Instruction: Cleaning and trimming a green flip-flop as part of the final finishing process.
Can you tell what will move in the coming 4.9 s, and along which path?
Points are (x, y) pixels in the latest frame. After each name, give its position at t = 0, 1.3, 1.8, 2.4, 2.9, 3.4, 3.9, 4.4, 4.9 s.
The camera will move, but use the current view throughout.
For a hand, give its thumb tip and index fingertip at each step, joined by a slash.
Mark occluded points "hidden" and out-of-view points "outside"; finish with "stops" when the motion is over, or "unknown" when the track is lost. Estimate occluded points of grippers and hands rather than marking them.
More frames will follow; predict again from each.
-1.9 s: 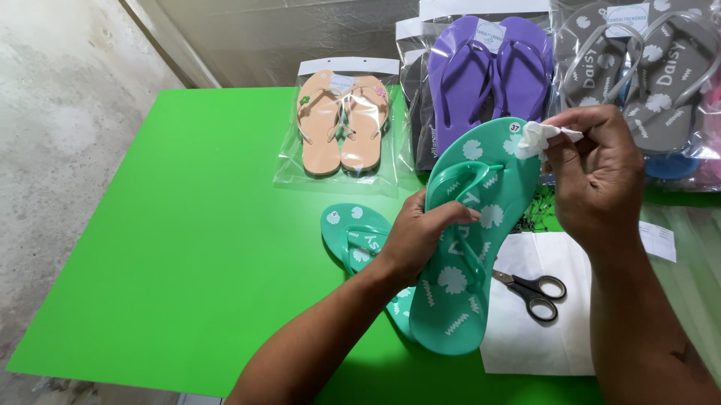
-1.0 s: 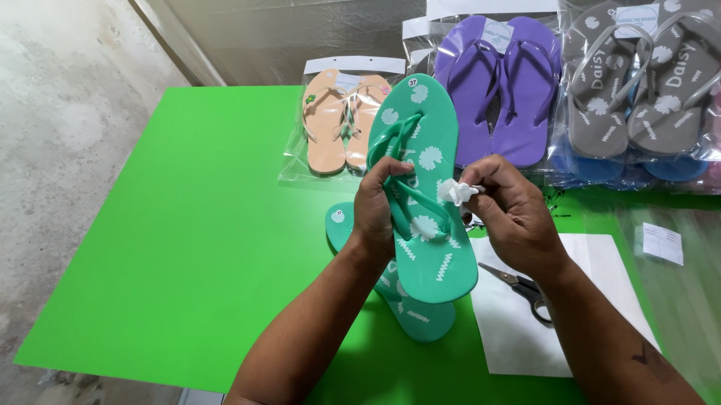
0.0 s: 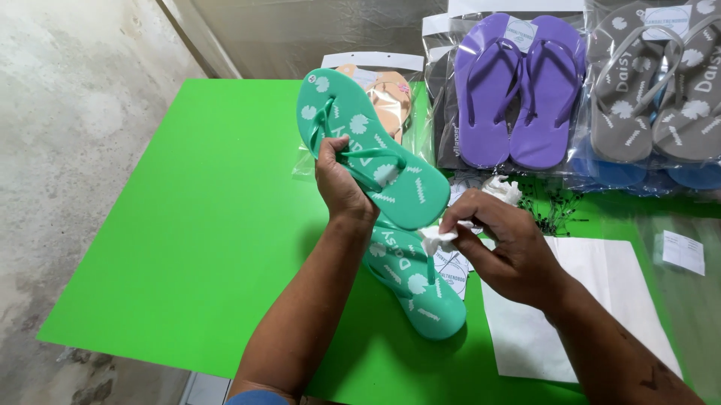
green Daisy flip-flop (left foot): (367, 152) (430, 182) (426, 177) (472, 212) (454, 196) (459, 190) (367, 168) (313, 239) (314, 239)
green Daisy flip-flop (right foot): (400, 268) (400, 268) (400, 268) (400, 268) (400, 268) (400, 268) (408, 270) (422, 240) (422, 229)
crumpled white tissue: (437, 239) (520, 175) (439, 222) (533, 193) (483, 221) (457, 231) (438, 240) (453, 228) (471, 214)
left hand: (348, 136)/(341, 136) (390, 130)/(444, 144) (377, 135)/(443, 152) (472, 170)/(491, 163) (459, 152)/(474, 184) (447, 138)/(458, 167) (325, 128)/(315, 101) (282, 203)/(271, 187) (391, 177)/(426, 169)
right hand: (454, 228)/(444, 233) (517, 176)/(495, 163) (437, 228)/(434, 212) (538, 154)/(515, 153) (488, 179)/(466, 210) (504, 163)/(476, 204) (413, 246)/(433, 235) (450, 221)/(456, 218) (451, 214)/(458, 216)

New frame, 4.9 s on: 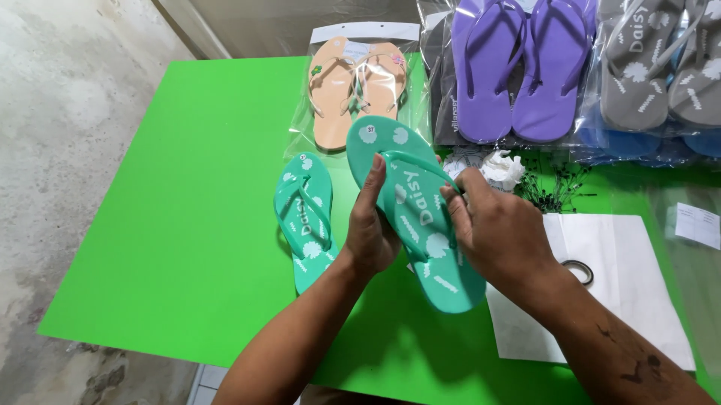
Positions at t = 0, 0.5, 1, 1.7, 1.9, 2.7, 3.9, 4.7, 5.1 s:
green Daisy flip-flop (right foot): (417, 210) (410, 234) (404, 234) (417, 240) (424, 247) (426, 252) (433, 253) (430, 251) (423, 244)
crumpled white tissue: (470, 192) (492, 174) (438, 183) (445, 171) (436, 172) (423, 186) (466, 152) (440, 171) (481, 148)
left hand: (382, 155)/(420, 146) (413, 184)/(441, 203) (385, 175)/(430, 182) (432, 217)/(423, 189) (429, 215)/(437, 187) (458, 245)/(455, 210) (461, 250)/(451, 204) (462, 252)/(451, 216) (409, 200)/(432, 195)
right hand: (449, 193)/(456, 195) (497, 170)/(472, 164) (435, 188)/(437, 182) (448, 185)/(454, 166) (440, 184)/(446, 171) (429, 198)/(434, 176) (464, 159)/(475, 145) (441, 181)/(445, 163) (477, 155)/(488, 145)

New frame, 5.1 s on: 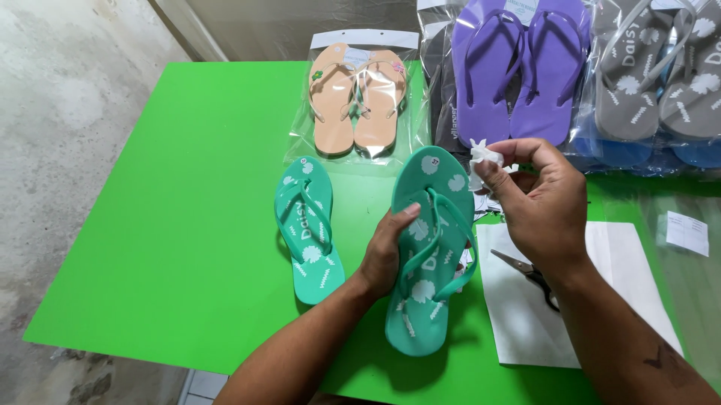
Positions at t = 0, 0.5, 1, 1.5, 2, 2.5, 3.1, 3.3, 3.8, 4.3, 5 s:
green Daisy flip-flop (right foot): (428, 250) (409, 234) (410, 239) (416, 222) (423, 225) (413, 222) (429, 232) (422, 226) (439, 240) stops
crumpled white tissue: (484, 156) (419, 207) (445, 180) (426, 185) (411, 207) (409, 215) (441, 190) (432, 232) (468, 194) (449, 217) (457, 211)
left hand: (413, 207)/(433, 202) (379, 188)/(403, 182) (385, 195)/(423, 189) (411, 190)/(434, 188) (461, 234)/(438, 200) (407, 215)/(398, 184) (421, 217)/(425, 190) (404, 202)/(413, 185) (431, 218)/(439, 198) (427, 214)/(436, 197) (427, 221)/(429, 198)
right hand: (480, 163)/(491, 154) (425, 218)/(433, 206) (444, 192)/(454, 178) (445, 190)/(441, 174) (426, 214)/(428, 196) (418, 218)/(415, 203) (450, 197)/(452, 182) (442, 239)/(435, 218) (473, 201)/(478, 186) (453, 224)/(455, 205) (466, 220)/(468, 202)

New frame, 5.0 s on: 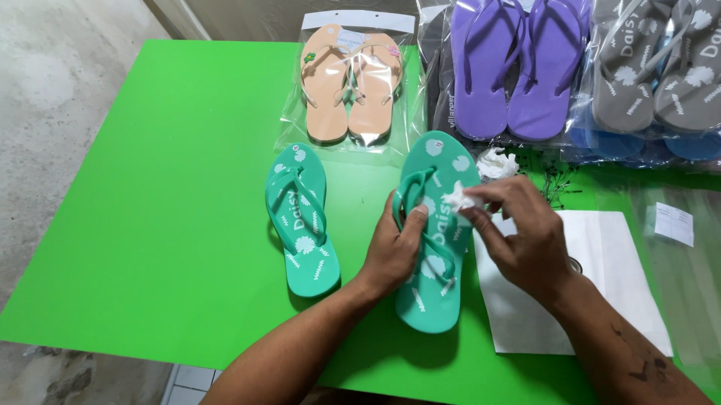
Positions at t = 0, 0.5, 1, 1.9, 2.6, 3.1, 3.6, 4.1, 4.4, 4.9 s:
green Daisy flip-flop (right foot): (434, 231) (446, 242) (441, 234) (450, 235) (404, 202) (409, 200) (379, 182) (410, 197) (387, 186) (353, 173)
crumpled white tissue: (457, 200) (480, 181) (465, 195) (517, 164) (449, 211) (456, 201) (437, 216) (459, 206) (440, 214) (434, 222)
left hand: (426, 211)/(427, 187) (437, 219)/(437, 188) (435, 212)/(433, 179) (437, 211)/(442, 192) (381, 185)/(378, 165) (403, 183)/(389, 158) (368, 165)/(349, 143) (399, 180)/(380, 151) (376, 171)/(359, 149) (342, 169)/(319, 152)
right hand: (466, 209)/(468, 191) (483, 189)/(488, 173) (469, 204)/(473, 184) (513, 173)/(518, 173) (442, 220)/(454, 215) (454, 203)/(459, 198) (436, 226)/(437, 221) (461, 206)/(462, 199) (436, 223)/(438, 219) (433, 231)/(436, 228)

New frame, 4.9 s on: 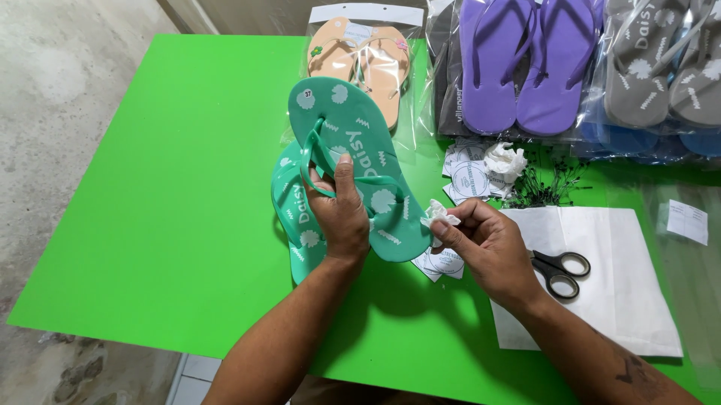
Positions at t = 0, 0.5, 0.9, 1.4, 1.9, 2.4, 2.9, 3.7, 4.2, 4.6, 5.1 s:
green Daisy flip-flop (right foot): (357, 168) (344, 165) (349, 171) (363, 160) (426, 188) (389, 166) (397, 173) (420, 171) (461, 196) (453, 195) (441, 181)
crumpled white tissue: (438, 217) (415, 250) (442, 218) (441, 220) (435, 211) (401, 253) (405, 243) (456, 220) (490, 101) (432, 146) (423, 191)
left hand: (346, 163)/(324, 146) (331, 159)/(305, 149) (338, 165)/(317, 152) (324, 156)/(384, 140) (402, 184)/(428, 161) (348, 173)/(405, 158) (356, 176)/(391, 154) (439, 180)/(432, 177) (471, 233)/(466, 209) (468, 230)/(462, 212) (454, 218)/(447, 191)
right hand: (437, 226)/(440, 223) (407, 255)/(421, 250) (433, 225)/(446, 220) (431, 230)/(444, 226) (442, 222)/(448, 207) (408, 266)/(404, 250) (414, 251)/(407, 236) (459, 226)/(465, 207) (491, 100)/(500, 94) (436, 152)/(442, 143) (432, 201)/(434, 189)

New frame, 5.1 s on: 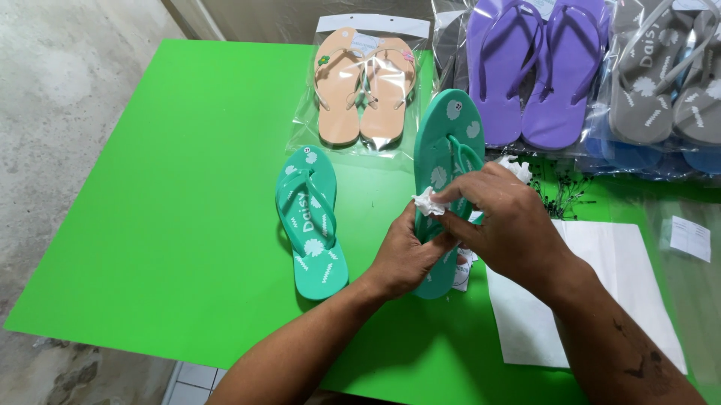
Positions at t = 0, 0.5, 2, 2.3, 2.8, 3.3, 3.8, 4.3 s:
green Daisy flip-flop (left foot): (310, 223) (310, 223) (337, 236) stops
green Daisy flip-flop (right foot): (447, 192) (432, 192) (396, 233) stops
crumpled white tissue: (429, 202) (520, 155) (456, 201) stops
left hand: (460, 230)/(453, 203) (432, 202)/(416, 180) (340, 189)/(317, 162) (369, 172)/(335, 145) (541, 267)/(522, 250) (575, 266)/(549, 210) stops
right hand: (439, 214)/(442, 202) (525, 164)/(532, 159) (420, 241)/(433, 195) (484, 207)/(478, 203) (548, 181)/(560, 214) (554, 180)/(550, 199) (546, 173)/(545, 189) (545, 173)/(540, 183)

